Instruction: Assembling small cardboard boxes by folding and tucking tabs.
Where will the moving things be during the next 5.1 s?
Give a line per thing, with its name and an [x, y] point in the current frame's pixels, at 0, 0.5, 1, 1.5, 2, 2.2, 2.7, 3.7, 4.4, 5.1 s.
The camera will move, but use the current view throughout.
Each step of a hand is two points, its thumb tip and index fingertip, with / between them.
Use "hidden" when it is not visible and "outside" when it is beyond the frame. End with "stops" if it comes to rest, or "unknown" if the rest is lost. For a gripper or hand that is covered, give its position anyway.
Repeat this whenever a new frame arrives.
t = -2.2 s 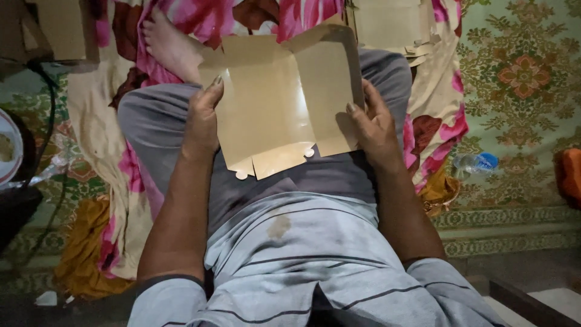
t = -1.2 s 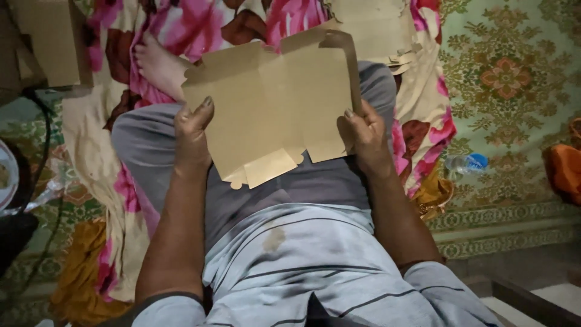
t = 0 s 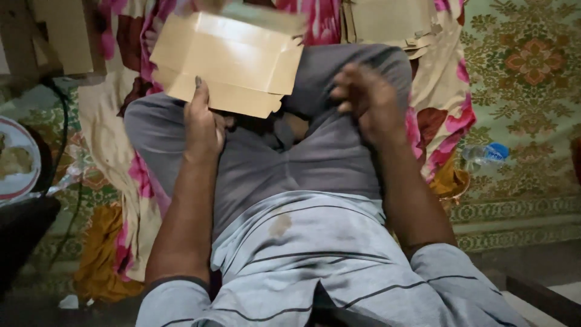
brown die-cut cardboard box: [231, 55] [256, 68] [264, 68] [278, 67] [243, 81] [238, 84] [250, 80] [268, 76] [264, 91] [275, 88]
left hand: [196, 80]/[220, 83] [248, 100]/[260, 108] [276, 117]/[295, 127] [248, 126]/[278, 137] [250, 130]/[256, 134] [252, 131]/[258, 130] [261, 126]/[266, 140] [271, 139]/[271, 160] [263, 131]/[272, 146] [287, 152]/[295, 158]
right hand: [366, 72]/[350, 69] [298, 115]/[297, 107] [316, 97]/[312, 96] [323, 108]/[325, 95] [291, 133]/[289, 125] [291, 133]/[292, 127] [280, 158]/[280, 135] [288, 159]/[291, 160] [307, 138]/[312, 141] [299, 156]/[308, 151]

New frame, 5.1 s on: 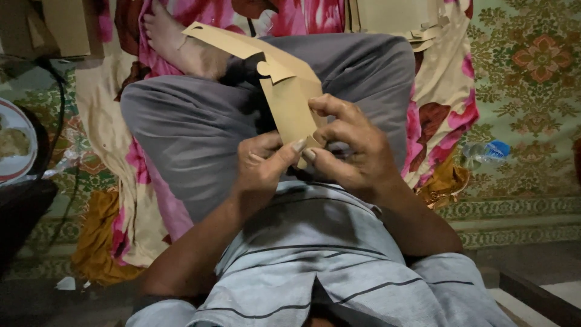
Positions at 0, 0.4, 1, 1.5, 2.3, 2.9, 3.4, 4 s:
brown die-cut cardboard box: [283, 80] [275, 83] [265, 93] [260, 85] [255, 94] [247, 94] [239, 125] [284, 128]
left hand: [294, 148]/[302, 154] [284, 127]/[286, 141] [288, 136]/[290, 145] [285, 135]/[288, 144] [301, 141]/[302, 148] [251, 151]/[254, 141] [196, 175]/[207, 147] [231, 161]/[235, 146]
right hand: [307, 153]/[316, 148] [316, 144]/[324, 151] [319, 145]/[330, 150] [317, 141]/[325, 140] [307, 138]/[310, 134] [300, 146]/[294, 135] [320, 106]/[305, 111] [343, 101]/[341, 108]

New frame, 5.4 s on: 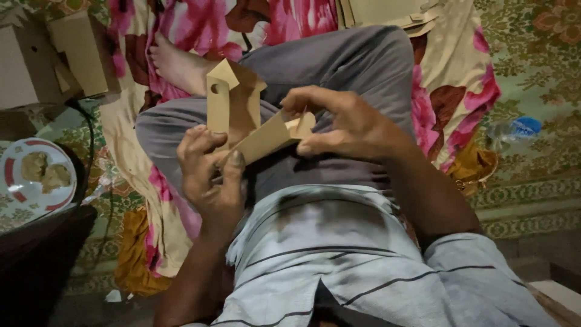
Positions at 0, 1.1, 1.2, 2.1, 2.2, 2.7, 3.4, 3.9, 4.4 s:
brown die-cut cardboard box: [250, 118] [229, 117] [229, 117] [229, 114] [227, 113] [227, 118] [226, 120] [225, 125] [225, 128]
left hand: [238, 151]/[238, 156] [252, 135]/[248, 142] [252, 135]/[249, 142] [257, 119]/[253, 129] [251, 119]/[251, 126] [265, 127]/[263, 130] [268, 123]/[268, 124] [264, 125]/[268, 122] [262, 131]/[267, 130]
right hand: [298, 155]/[283, 103] [284, 141]/[288, 150] [283, 142]/[290, 152] [276, 131]/[280, 113] [278, 130]/[280, 115] [275, 120]/[276, 108] [275, 118]/[277, 111] [276, 120]/[280, 117] [281, 124]/[283, 121]

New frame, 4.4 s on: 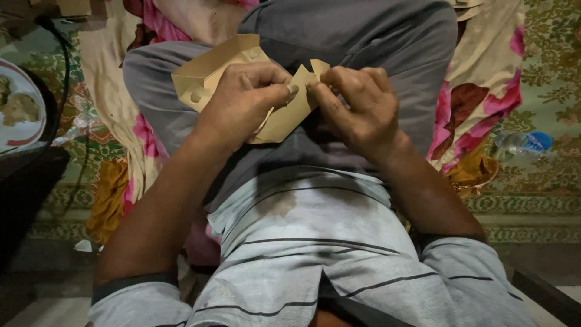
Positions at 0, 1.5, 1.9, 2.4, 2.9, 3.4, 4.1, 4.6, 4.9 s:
brown die-cut cardboard box: [245, 84] [254, 85] [258, 86] [281, 81] [272, 73] [271, 69] [277, 30] [282, 22] outside
left hand: [285, 96]/[290, 95] [309, 137]/[308, 113] [311, 152]/[302, 144] [315, 151]/[310, 153] [310, 138]/[307, 149] [318, 130]/[312, 144] [291, 120]/[313, 97] [275, 73]/[299, 70] [325, 27]/[328, 33]
right hand: [313, 90]/[314, 88] [323, 102]/[325, 115] [377, 83]/[359, 72] [401, 48]/[373, 45] [357, 59]/[355, 49] [354, 55]/[352, 41] [345, 84]/[352, 78] [328, 97]/[333, 92] [331, 84]/[333, 80]

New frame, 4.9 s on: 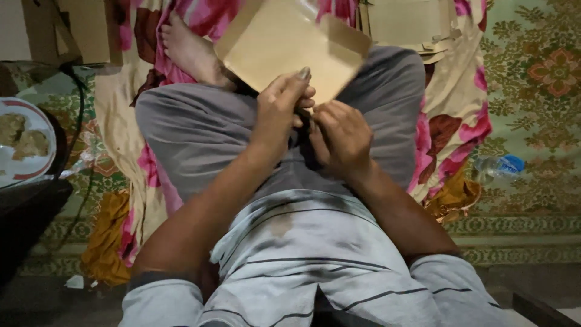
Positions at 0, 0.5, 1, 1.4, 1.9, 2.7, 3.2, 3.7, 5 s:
brown die-cut cardboard box: [290, 50] [286, 56] [274, 63] [266, 61] [273, 74] [317, 97] [304, 104] stops
left hand: [304, 72]/[308, 77] [309, 121]/[310, 114] [305, 129]/[301, 127] [284, 99]/[288, 104] [279, 98]/[282, 108] [308, 130]/[308, 137] [305, 130]/[308, 130] [307, 132]/[311, 124] [265, 123]/[272, 107]
right hand: [311, 117]/[313, 113] [353, 66]/[370, 46] [339, 88]/[340, 75] [309, 109]/[309, 99] [302, 135]/[309, 115] [339, 103]/[339, 97] [329, 114]/[329, 119] [328, 113]/[327, 119] [329, 118]/[325, 117]

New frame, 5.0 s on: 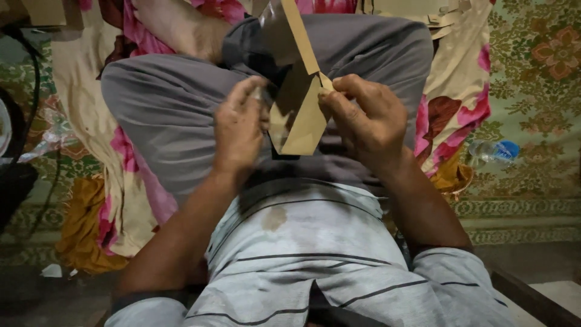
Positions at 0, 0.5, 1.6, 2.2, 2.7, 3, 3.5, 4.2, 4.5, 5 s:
brown die-cut cardboard box: [298, 82] [295, 86] [293, 88] [287, 87] [288, 85] [280, 84] [269, 88] [269, 85] [269, 82] [261, 94]
left hand: [254, 100]/[262, 82] [284, 111]/[287, 98] [296, 107]/[295, 101] [294, 108]/[304, 99] [287, 109]/[294, 93] [282, 110]/[295, 106] [283, 121]/[293, 112] [281, 120]/[286, 113] [276, 124]/[283, 114] [283, 131]/[289, 124]
right hand: [327, 98]/[323, 96] [320, 98]/[322, 95] [320, 95]/[322, 88] [316, 99]/[322, 83] [315, 100]/[320, 87] [312, 99]/[320, 87] [310, 106]/[314, 93] [309, 107]/[313, 94] [316, 107]/[315, 92] [316, 115]/[308, 97]

